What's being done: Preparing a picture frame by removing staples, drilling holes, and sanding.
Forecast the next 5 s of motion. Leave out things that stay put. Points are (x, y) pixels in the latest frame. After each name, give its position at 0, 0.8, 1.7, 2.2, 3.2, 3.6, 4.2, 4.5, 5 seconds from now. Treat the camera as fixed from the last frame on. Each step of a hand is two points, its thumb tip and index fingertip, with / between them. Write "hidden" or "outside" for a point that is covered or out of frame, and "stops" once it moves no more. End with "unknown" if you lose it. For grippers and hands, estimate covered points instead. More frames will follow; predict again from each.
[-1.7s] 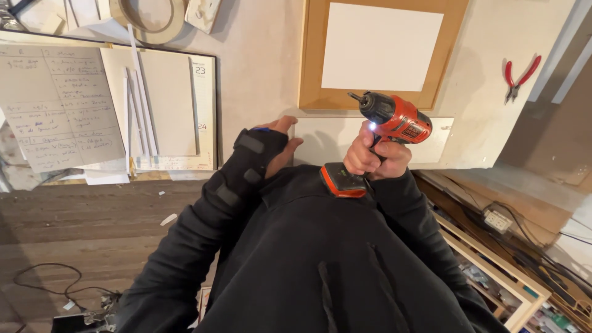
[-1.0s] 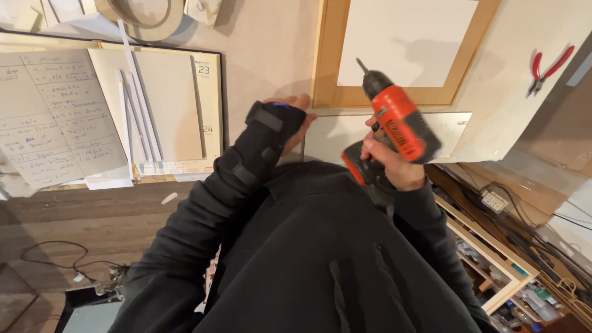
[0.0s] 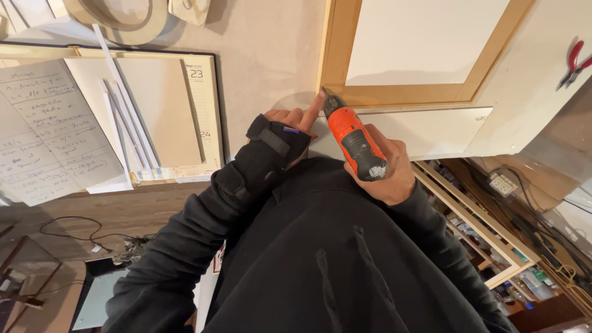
orange and black cordless drill: (353, 139) (338, 142) (337, 144) (339, 139) (340, 142) (342, 141) (347, 138) (345, 136) (356, 205)
left hand: (315, 136)/(318, 92) (333, 86)/(318, 83) (312, 79)/(325, 85) (313, 77)/(321, 78) (259, 60)/(263, 58) (260, 67)/(263, 64) (267, 61)/(270, 57) (290, 49)/(293, 43) (283, 85)/(284, 79)
right hand: (348, 165)/(352, 137) (332, 164)/(347, 136) (335, 162)/(347, 139) (335, 157)/(347, 144) (338, 158)/(349, 145) (339, 159)/(349, 143) (341, 158)/(351, 144) (337, 166)/(349, 136) (360, 219)/(361, 196)

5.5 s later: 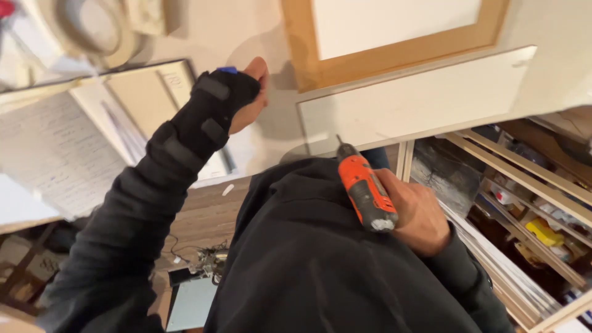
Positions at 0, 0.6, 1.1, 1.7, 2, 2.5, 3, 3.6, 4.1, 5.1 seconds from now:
orange and black cordless drill: (364, 187) (548, 87) (536, 77) (534, 73) (540, 65) (538, 66) (539, 64) (547, 59) (582, 86) (589, 62)
left hand: (263, 92)/(261, 84) (492, 10)/(459, 21) outside (505, 3)/outside outside outside outside outside outside (333, 143)/(320, 133)
right hand: (370, 203)/(370, 174) (527, 103)/(546, 93) (525, 91)/(539, 78) (524, 83)/(545, 74) (536, 77)/(553, 68) (538, 81)/(551, 71) (536, 80)/(548, 70) (537, 75)/(552, 64) (554, 97)/(566, 78) (541, 110)/(552, 89)

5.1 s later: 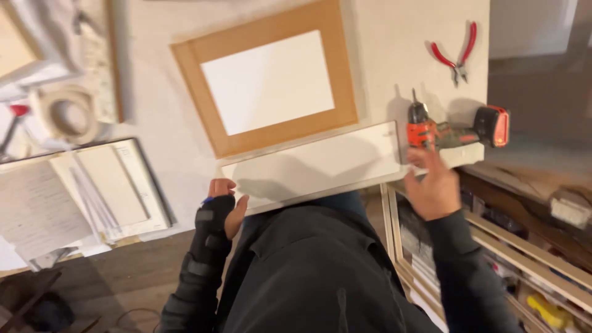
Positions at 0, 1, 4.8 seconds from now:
white rectangular board: (314, 166) (291, 169) hidden
left hand: (249, 199)/(237, 190) (226, 213)/(207, 190) unknown
right hand: (413, 169)/(415, 152) (357, 176)/(373, 147) outside

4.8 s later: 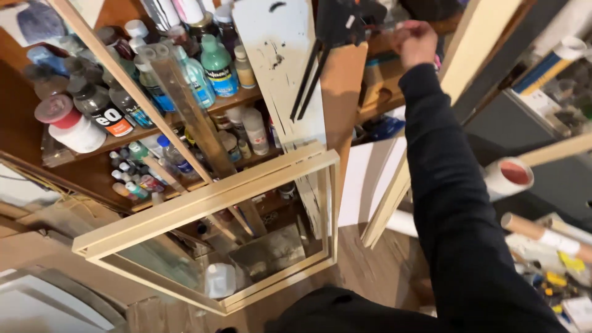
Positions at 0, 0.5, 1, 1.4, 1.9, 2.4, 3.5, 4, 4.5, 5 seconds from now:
small cardboard box: hidden hidden hidden (291, 249) outside outside outside outside hidden hidden
right hand: (402, 25)/(407, 22) outside outside (308, 243)/(303, 227) outside outside outside outside outside outside

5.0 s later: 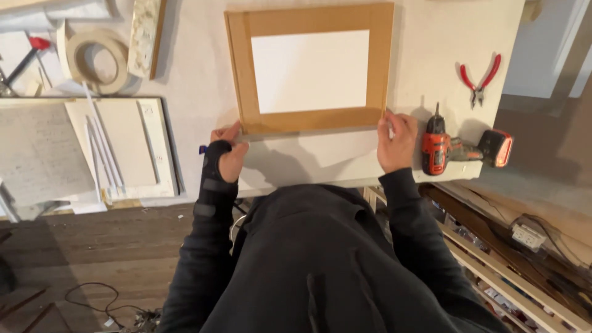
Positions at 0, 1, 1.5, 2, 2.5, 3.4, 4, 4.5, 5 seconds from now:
wooden picture frame with colorful print: (312, 70) (313, 34) (308, 54) (311, 63) (309, 63) (297, 69) stops
left hand: (244, 146)/(238, 121) (200, 2)/(209, 9) (199, 31)/(209, 34) (203, 46)/(213, 55) (202, 61)/(204, 62) (222, 113)/(228, 88) (229, 104)/(225, 85) outside outside
right hand: (384, 121)/(387, 113) outside outside/(413, 0) (430, 1)/(416, 13) (433, 14)/(427, 32) (374, 106)/(378, 84) outside unknown

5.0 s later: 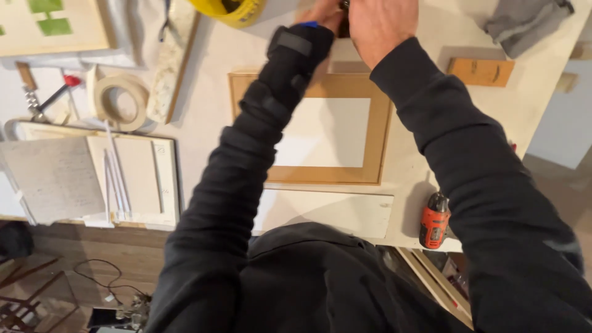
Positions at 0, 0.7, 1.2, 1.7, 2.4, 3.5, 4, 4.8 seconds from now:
small cardboard box: (342, 20) (365, 20) stops
left hand: (364, 18)/outside (259, 222)/(258, 201) (226, 233)/(228, 222) (262, 241)/(263, 234) (260, 240)/(259, 238) (219, 187)/(215, 193) (226, 236)/(221, 239) (217, 234)/(212, 237)

